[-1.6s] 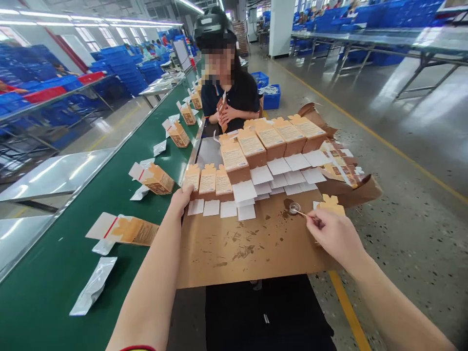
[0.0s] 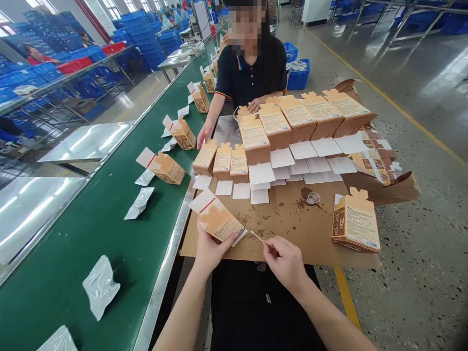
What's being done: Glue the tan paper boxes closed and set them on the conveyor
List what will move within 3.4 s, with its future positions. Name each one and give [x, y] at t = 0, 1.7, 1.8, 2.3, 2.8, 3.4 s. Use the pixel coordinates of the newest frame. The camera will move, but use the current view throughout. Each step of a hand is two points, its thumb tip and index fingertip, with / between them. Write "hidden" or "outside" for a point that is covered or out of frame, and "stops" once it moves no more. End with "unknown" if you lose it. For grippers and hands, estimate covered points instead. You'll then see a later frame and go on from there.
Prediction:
cotton swab: [258, 237] [291, 241] [288, 241] [252, 248] [276, 248] [279, 248]
tan paper box: [205, 157] hidden [185, 197] [230, 209] [236, 222] [161, 220]
right hand: [267, 243]/[264, 255] [300, 248]/[298, 259] [298, 248]/[296, 260] [261, 250]/[258, 264] [284, 253]/[282, 269] [288, 256]/[288, 269]

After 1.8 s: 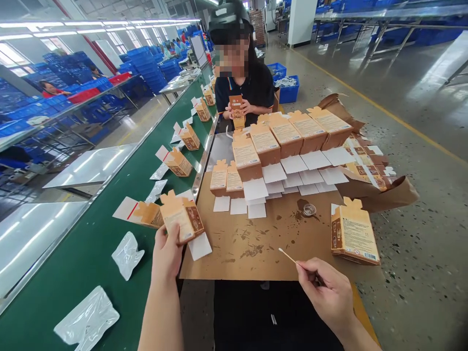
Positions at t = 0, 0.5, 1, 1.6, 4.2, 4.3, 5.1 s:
cotton swab: [288, 256] [254, 266] [277, 264] [280, 264] [302, 257] [310, 251] [317, 211]
tan paper box: [183, 217] [226, 228] [233, 241] [159, 242] [180, 146] stops
tan paper box: hidden hidden [203, 172] [203, 172] [191, 210] [163, 217] [208, 233]
left hand: [184, 217]/[181, 218] [234, 234]/[221, 225] [246, 255]/[223, 239] [182, 242]/[156, 244] [190, 224]/[191, 204] [174, 233]/[164, 213] [219, 242]/[207, 233]
right hand: [299, 264]/[297, 277] [262, 267]/[261, 282] [286, 269]/[284, 287] [289, 273]/[290, 287] [307, 272]/[310, 283] [320, 260]/[319, 270] [320, 215]/[321, 227]

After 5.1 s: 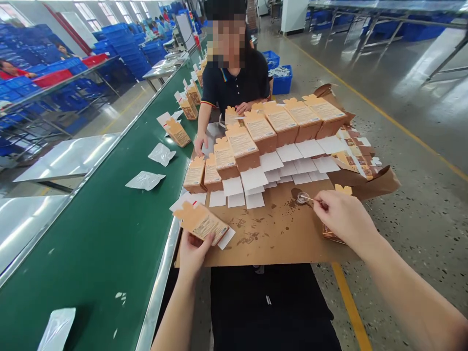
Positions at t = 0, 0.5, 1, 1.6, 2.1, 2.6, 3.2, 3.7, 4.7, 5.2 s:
cotton swab: [309, 199] [238, 240] [269, 244] [262, 245] [292, 243] [314, 220] [308, 200] [240, 246] [267, 251] [287, 245]
tan paper box: [203, 222] [207, 223] [214, 230] [123, 229] [156, 156] stops
tan paper box: [195, 175] [195, 175] [195, 175] [195, 175] [195, 175] [180, 186] [209, 220] [214, 221] [133, 238] [143, 207]
left hand: [214, 232]/[201, 224] [216, 231]/[201, 223] [224, 241]/[202, 232] [155, 230]/[125, 236] [154, 219]/[140, 218] [173, 195]/[173, 200] [222, 230]/[207, 219] [225, 231]/[209, 223] [163, 239]/[139, 242] [164, 231]/[136, 230]
right hand: [312, 203]/[313, 214] [244, 241]/[244, 254] [278, 249]/[276, 262] [271, 251]/[271, 262] [300, 254]/[302, 262] [325, 227]/[323, 238] [310, 204]/[316, 214] [245, 246]/[246, 260] [277, 256]/[278, 269] [293, 255]/[295, 264]

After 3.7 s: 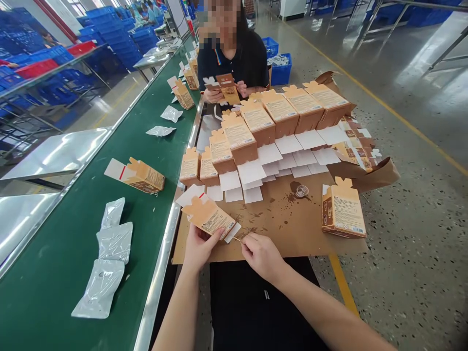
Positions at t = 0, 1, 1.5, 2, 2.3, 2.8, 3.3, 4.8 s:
cotton swab: [238, 240] [266, 245] [286, 239] [314, 203] [302, 191] [245, 239] [252, 237] [301, 230]
tan paper box: [210, 216] [125, 236] [132, 203] stops
tan paper box: [189, 167] [189, 167] [189, 167] [184, 192] [178, 216] [198, 220] [208, 231] [143, 174]
tan paper box: hidden hidden hidden [192, 132] [192, 132] [192, 132] [192, 132] [215, 138]
left hand: [223, 226]/[207, 217] [160, 234]/[136, 238] [160, 227]/[132, 226] unknown
right hand: [244, 240]/[245, 254] [275, 249]/[277, 263] [292, 249]/[294, 258] [324, 210]/[323, 221] [305, 193]/[315, 200] [257, 242]/[256, 253] [263, 243]/[260, 256] [313, 239]/[311, 249]

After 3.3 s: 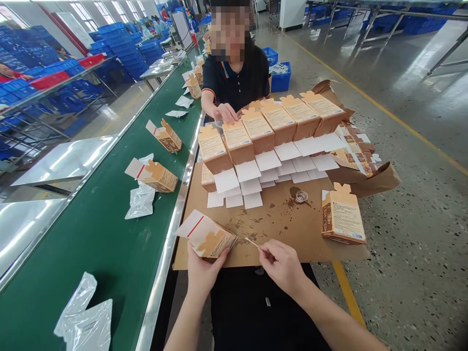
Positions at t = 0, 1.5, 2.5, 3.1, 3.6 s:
cotton swab: [253, 243] [300, 236] [265, 231] [272, 239] [275, 247]
tan paper box: [209, 237] [169, 130] stops
tan paper box: [214, 149] [216, 146] [209, 219] [221, 234] [176, 230]
left hand: [226, 245]/[205, 235] [210, 145]/[207, 153] [221, 229]/[211, 222] [236, 243]/[215, 236] [194, 239]/[165, 243]
right hand: [263, 249]/[261, 262] [312, 245]/[311, 255] [278, 234]/[274, 243] [282, 245]/[279, 257] [285, 252]/[284, 266]

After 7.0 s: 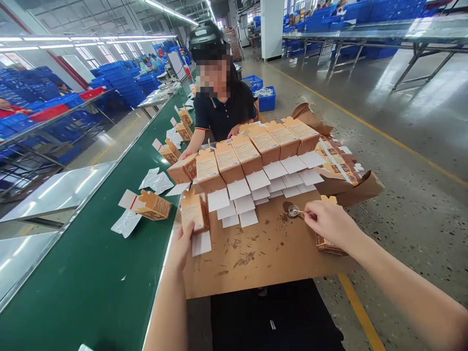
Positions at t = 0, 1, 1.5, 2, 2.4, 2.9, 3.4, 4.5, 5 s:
cotton swab: [301, 212] [239, 262] [260, 263] [258, 260] [260, 262] [266, 255] [296, 239] [249, 261] [263, 259]
tan paper box: [194, 212] [201, 246] [206, 250] [212, 254] [130, 268] [138, 236] stops
tan paper box: [183, 169] [183, 169] [183, 169] [183, 169] [183, 169] [183, 169] [200, 191] [208, 244] [177, 255]
left hand: [194, 217]/[195, 217] [218, 253]/[197, 243] unknown
right hand: [307, 213]/[314, 222] [245, 263]/[247, 277] [270, 266]/[268, 279] [267, 263]/[266, 277] [269, 264]/[270, 277] [278, 261]/[277, 271] [311, 244]/[308, 254] [260, 261]/[259, 274] [273, 264]/[271, 277]

